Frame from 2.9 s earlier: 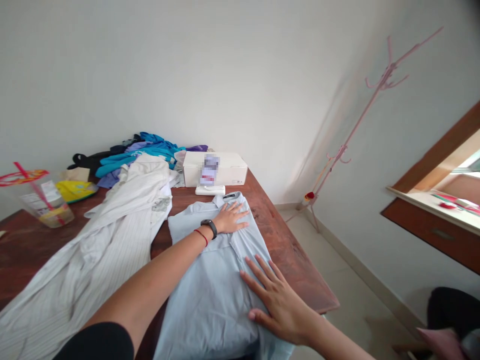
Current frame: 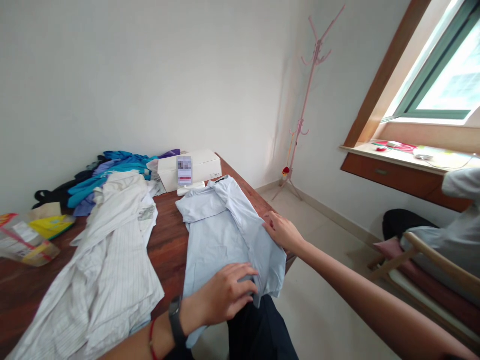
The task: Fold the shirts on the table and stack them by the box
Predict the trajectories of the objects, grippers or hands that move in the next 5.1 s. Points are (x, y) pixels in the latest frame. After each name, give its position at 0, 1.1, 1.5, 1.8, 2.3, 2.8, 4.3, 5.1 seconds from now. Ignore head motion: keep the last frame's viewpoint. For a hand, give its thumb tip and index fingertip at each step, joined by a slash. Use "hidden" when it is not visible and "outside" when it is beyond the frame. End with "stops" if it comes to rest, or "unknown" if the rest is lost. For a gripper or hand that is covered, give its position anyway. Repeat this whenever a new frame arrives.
light blue shirt: (225, 245) (225, 254) (222, 246) (222, 246) (214, 253) (206, 259) (221, 252) (227, 255)
left hand: (252, 299)/(258, 296) (183, 208)/(184, 204) (181, 207)/(180, 207) (185, 208)/(187, 207) (178, 203)/(181, 201) (194, 207)/(191, 194) (207, 247)/(203, 221) unknown
right hand: (265, 224)/(263, 219) (229, 201)/(228, 205) (225, 203)/(225, 205) (222, 211)/(218, 209) (214, 220)/(211, 219) (208, 225)/(201, 222) (218, 196)/(218, 195) (225, 190)/(224, 188)

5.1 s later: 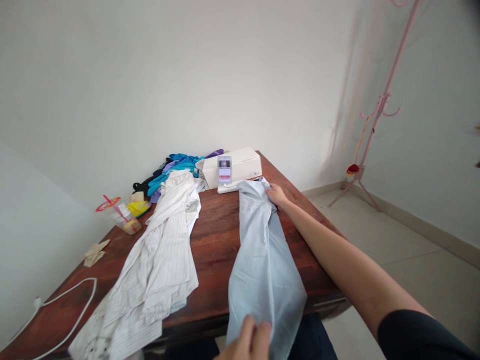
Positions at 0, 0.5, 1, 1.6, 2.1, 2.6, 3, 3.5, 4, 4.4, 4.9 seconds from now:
light blue shirt: (263, 260) (264, 256) (266, 258) (268, 258) (264, 259) (262, 256) (263, 249) (262, 246) (251, 247) stops
right hand: (264, 188)/(263, 187) (267, 191)/(271, 182) (259, 185)/(262, 177) (268, 195)/(270, 185) (254, 201)/(254, 190) (250, 207)/(249, 196) (261, 194)/(263, 186) (264, 186)/(265, 181) (239, 228)/(235, 220) stops

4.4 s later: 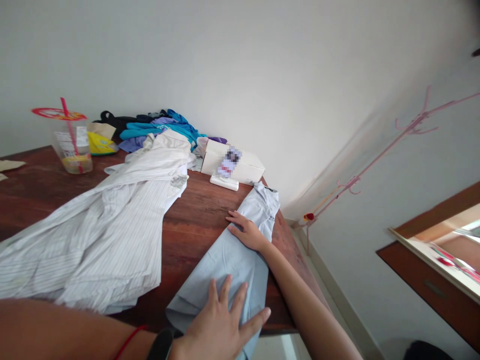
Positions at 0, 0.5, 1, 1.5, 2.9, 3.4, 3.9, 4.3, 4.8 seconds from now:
light blue shirt: (236, 260) (238, 257) (247, 242) (252, 227) (260, 224) stops
left hand: (247, 336)/(266, 313) (234, 309)/(236, 309) (243, 263)/(238, 255) (235, 204)/(239, 227) (240, 255)/(256, 244) (240, 258)/(254, 247) stops
right hand: (229, 228)/(224, 218) (230, 227)/(225, 219) (255, 231)/(235, 225) (258, 228)/(250, 210) (271, 214)/(270, 205) (272, 207)/(280, 219) (267, 209)/(276, 222) (271, 207)/(278, 219) (294, 204)/(269, 196)

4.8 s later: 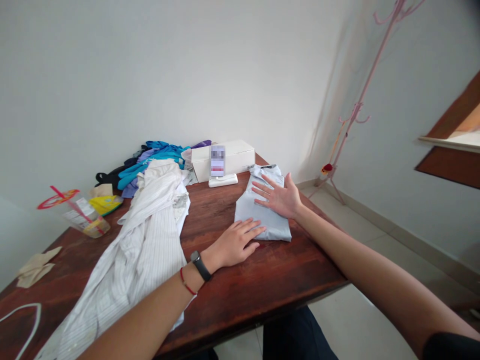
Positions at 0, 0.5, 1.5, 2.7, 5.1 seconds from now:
left hand: (259, 245)/(267, 229) (259, 245)/(267, 229) (259, 245)/(266, 232) (255, 234)/(262, 233) (257, 241)/(248, 242)
right hand: (289, 171)/(263, 175) (285, 174)/(257, 177) (246, 221)/(240, 206) (247, 213)/(254, 218) unknown

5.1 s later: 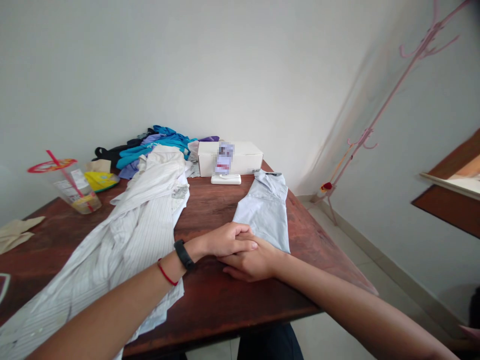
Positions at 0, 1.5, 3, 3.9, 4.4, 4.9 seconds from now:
light blue shirt: (264, 212) (264, 212) (264, 212) (261, 212) (265, 217) (279, 222)
left hand: (258, 248)/(246, 247) (253, 252)/(241, 253) (250, 222)/(252, 234) (231, 235)/(249, 224) (243, 226)/(247, 227) (258, 251)/(247, 251)

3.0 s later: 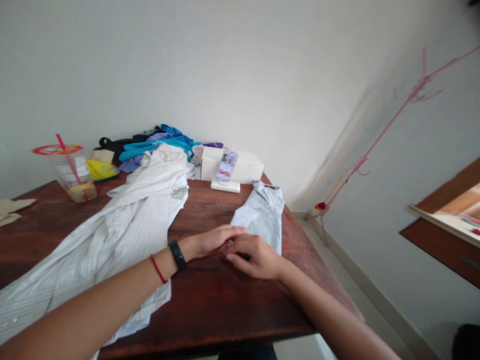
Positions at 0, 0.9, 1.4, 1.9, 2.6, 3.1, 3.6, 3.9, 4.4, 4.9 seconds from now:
light blue shirt: (260, 220) (257, 223) (260, 228) (274, 234) (266, 231) stops
left hand: (247, 230)/(248, 243) (226, 242)/(245, 233) (239, 234)/(244, 236) (252, 261)/(241, 260) (255, 259)/(249, 220) (253, 260)/(259, 245) (254, 260)/(258, 235) (255, 260)/(256, 240) (254, 259)/(258, 249) (256, 251)/(250, 257)
right hand: (229, 257)/(228, 262) (268, 267)/(259, 247) (279, 265)/(272, 252) (302, 242)/(298, 244) (281, 212)/(279, 215) (279, 225)/(279, 226) (283, 222)/(282, 215) (280, 223)/(281, 215) (253, 235)/(253, 220) (250, 238)/(252, 220)

